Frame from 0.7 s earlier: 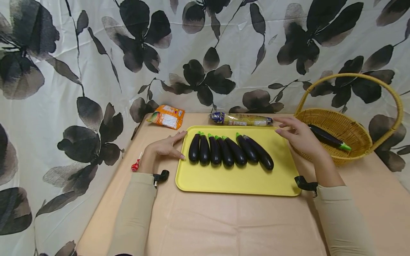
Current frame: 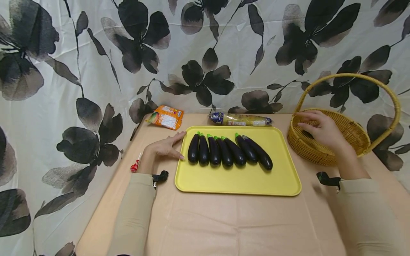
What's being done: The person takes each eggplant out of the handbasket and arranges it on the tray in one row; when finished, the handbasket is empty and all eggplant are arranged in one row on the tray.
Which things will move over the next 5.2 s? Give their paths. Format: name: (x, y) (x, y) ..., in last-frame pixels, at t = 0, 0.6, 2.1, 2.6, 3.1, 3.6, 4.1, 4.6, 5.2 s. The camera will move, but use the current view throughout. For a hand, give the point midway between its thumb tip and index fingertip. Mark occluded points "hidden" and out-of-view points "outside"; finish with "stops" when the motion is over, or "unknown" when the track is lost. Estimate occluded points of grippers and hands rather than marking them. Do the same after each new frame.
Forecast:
dark purple eggplant with green stem: (322, 136) (322, 136) (323, 137) (317, 134) (315, 131) (315, 130) (317, 123) (307, 122) (287, 126)
right hand: (298, 119) (309, 122) (310, 129) (310, 132) (311, 131) (312, 129) (313, 122) (306, 125) (287, 131)

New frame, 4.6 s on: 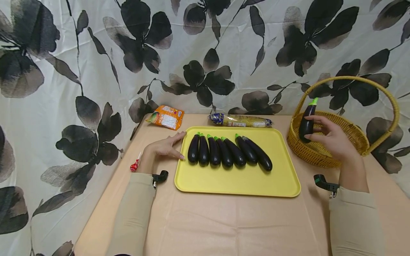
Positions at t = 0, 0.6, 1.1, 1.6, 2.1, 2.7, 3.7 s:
dark purple eggplant with green stem: (307, 123) (288, 126) (279, 134) (273, 145) (272, 151) (274, 150) (269, 150)
right hand: (306, 126) (288, 131) (279, 140) (273, 150) (271, 153) (270, 150) (268, 150)

